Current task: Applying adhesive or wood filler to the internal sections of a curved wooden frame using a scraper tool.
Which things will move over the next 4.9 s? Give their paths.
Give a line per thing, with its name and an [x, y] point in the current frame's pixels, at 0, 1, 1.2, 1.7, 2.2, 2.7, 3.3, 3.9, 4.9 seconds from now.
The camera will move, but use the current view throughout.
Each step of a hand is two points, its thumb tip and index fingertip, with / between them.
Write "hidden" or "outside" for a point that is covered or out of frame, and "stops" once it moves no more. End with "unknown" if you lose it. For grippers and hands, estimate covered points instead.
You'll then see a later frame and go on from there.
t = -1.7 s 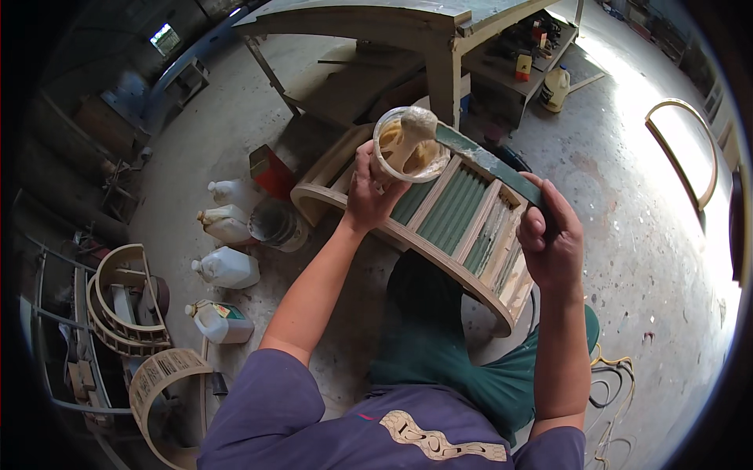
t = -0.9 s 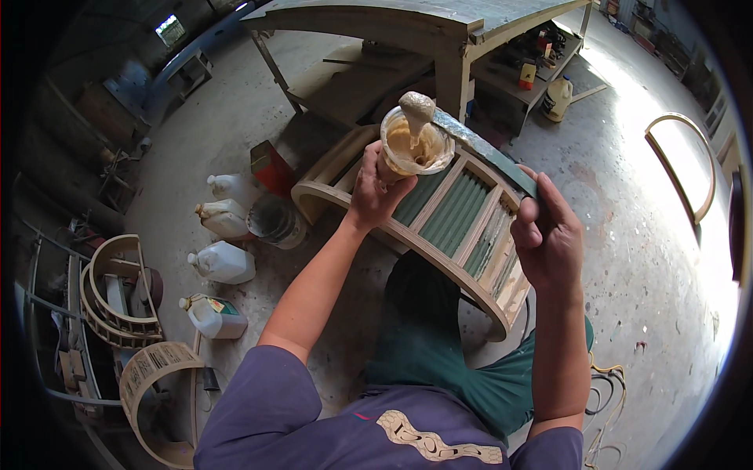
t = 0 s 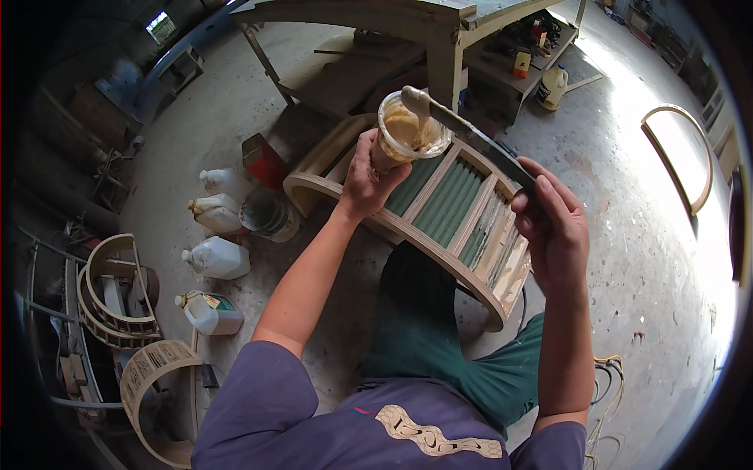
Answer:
clear plastic cup of beige filler: [409, 132] [409, 129] [409, 130] [411, 132] [409, 129] [380, 118] [374, 112] stops
long green scraper strip: [478, 140] [473, 163] [475, 163] [485, 141] [500, 132] [523, 259] [488, 261] [486, 258] [512, 219]
left hand: [408, 169]/[392, 136] [406, 169]/[389, 134] [406, 170]/[390, 134] [407, 169]/[390, 135] [406, 168]/[392, 135] [390, 158]/[381, 135] [386, 154]/[378, 132] stops
right hand: [547, 177]/[520, 160] [529, 182]/[507, 160] [523, 183]/[505, 165] [554, 155]/[523, 152] [576, 171]/[554, 160] [552, 284]/[546, 272] [473, 290]/[491, 268] [475, 292]/[485, 275] [509, 239]/[513, 231]

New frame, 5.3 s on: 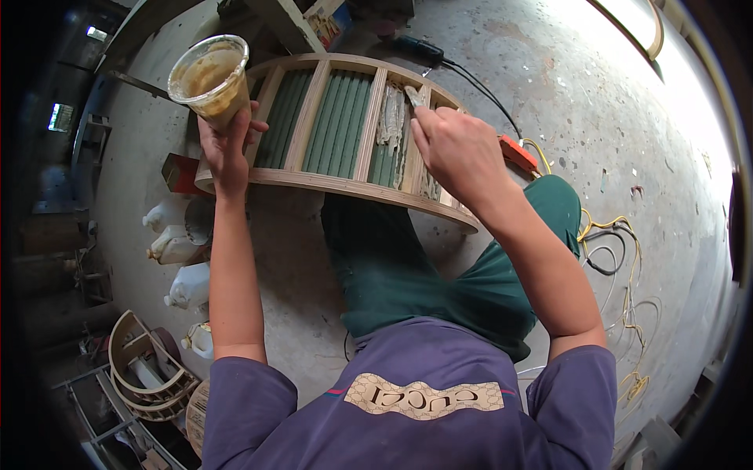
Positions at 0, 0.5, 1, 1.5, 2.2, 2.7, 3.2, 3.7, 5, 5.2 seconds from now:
long green scraper strip: [419, 105] [421, 95] [421, 183] [420, 167] [419, 206] [416, 205] [403, 155] [417, 99] [418, 170] [433, 212]
right hand: [415, 126]/[431, 133] [427, 106]/[444, 115] [442, 208]/[440, 196] [438, 199]/[437, 182] [444, 245]/[441, 223] [438, 239]/[434, 213] [411, 198]/[412, 177] [430, 125]/[429, 113] [442, 216]/[435, 191] [464, 253]/[450, 229]

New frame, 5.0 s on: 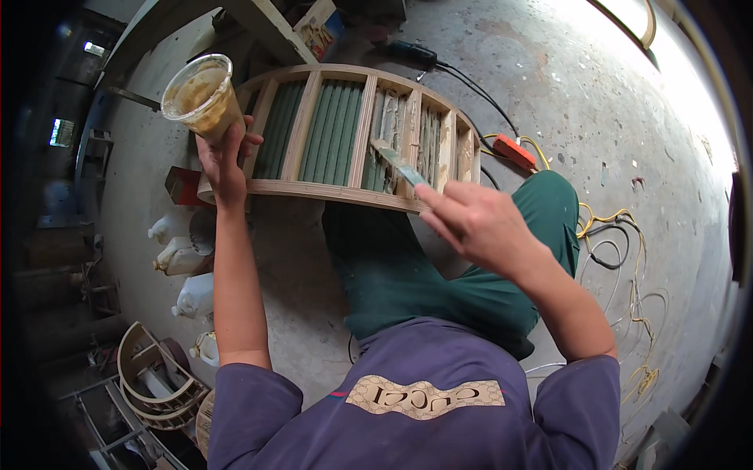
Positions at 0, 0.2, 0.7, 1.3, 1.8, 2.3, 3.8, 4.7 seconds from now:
clear plastic cup of beige filler: [202, 96] [203, 96] [203, 96] [205, 96] [205, 99] [222, 109] [222, 121] [204, 98]
long green scraper strip: [409, 174] [426, 214] [437, 206] [446, 181] [465, 198] [450, 97] [440, 140] [446, 139]
right hand: [435, 218]/[427, 193] [458, 254]/[443, 231] [479, 251]/[460, 228] [488, 203]/[475, 189] [517, 207]/[501, 209] [486, 92]/[480, 90] [464, 115]/[462, 113] [492, 128]/[477, 137]

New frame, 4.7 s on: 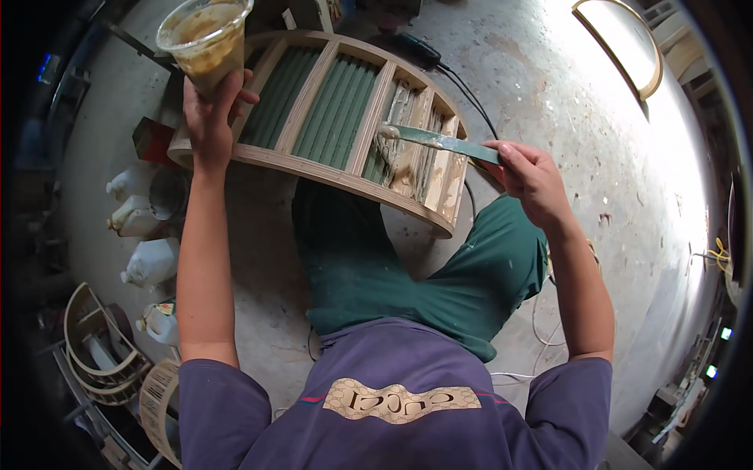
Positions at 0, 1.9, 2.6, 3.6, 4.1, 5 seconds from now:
long green scraper strip: [453, 145] [421, 179] [425, 137] [410, 132] [431, 97] [425, 180]
right hand: [502, 145]/[482, 149] [439, 233]/[437, 204] [439, 179]/[438, 158] [425, 175]/[424, 161] [443, 129]/[440, 115] [447, 220]/[443, 199]

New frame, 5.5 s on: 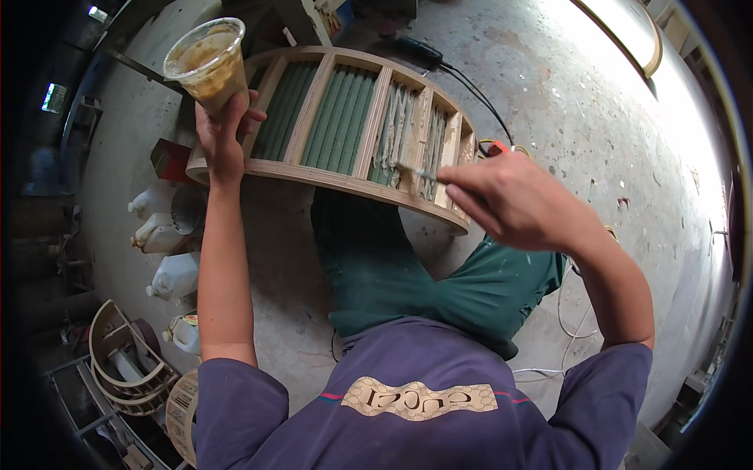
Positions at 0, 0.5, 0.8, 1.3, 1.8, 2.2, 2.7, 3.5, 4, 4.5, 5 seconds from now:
clear plastic cup of beige filler: [209, 63] [206, 64] [203, 64] [206, 61] [210, 60] [206, 62] [206, 63] [208, 60] [207, 61] [210, 59] [252, 78]
long green scraper strip: [428, 175] [458, 160] [424, 185] [421, 187] [431, 112] [439, 165] [430, 194] [433, 148] [434, 198] [446, 191] [487, 133]
left hand: [238, 95]/[233, 82] [235, 96]/[231, 83] [233, 95]/[231, 83] [234, 94]/[231, 82] [237, 92]/[233, 81] [233, 96]/[228, 83] [234, 95]/[230, 82] [234, 95]/[234, 85] [233, 95]/[231, 83] [235, 93]/[231, 81] [268, 118]/[233, 87]
right hand: [459, 195]/[451, 183] [487, 154]/[472, 153] [458, 228]/[444, 203] [457, 232]/[443, 208] [450, 145]/[443, 124] [464, 196]/[454, 173] [460, 234]/[450, 210] [457, 190]/[451, 166] [472, 232]/[457, 204] [496, 222]/[475, 199] [545, 188]/[528, 155]

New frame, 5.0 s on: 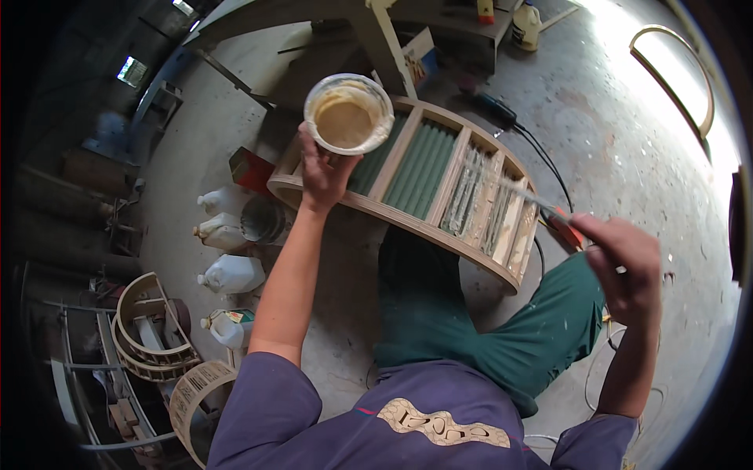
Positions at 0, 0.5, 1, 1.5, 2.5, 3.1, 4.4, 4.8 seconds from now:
clear plastic cup of beige filler: [347, 116] [373, 132] [364, 116] [367, 112] [361, 106] [332, 98] stops
long green scraper strip: [542, 203] [422, 123] [436, 100] [435, 79] [449, 53] [536, 185] [492, 235] [494, 231]
left hand: [357, 156]/[329, 121] [373, 157]/[343, 119] [372, 153]/[348, 117] [372, 149]/[352, 119] [369, 146]/[353, 119] [353, 138]/[340, 114] [346, 136]/[339, 117] [346, 135]/[339, 116]
right hand: [584, 255]/[573, 225] [451, 122]/[441, 107] [518, 88]/[486, 95] [522, 80]/[488, 81] [545, 60]/[508, 53] [600, 197]/[575, 192] [521, 276]/[510, 253] [519, 265]/[511, 244]

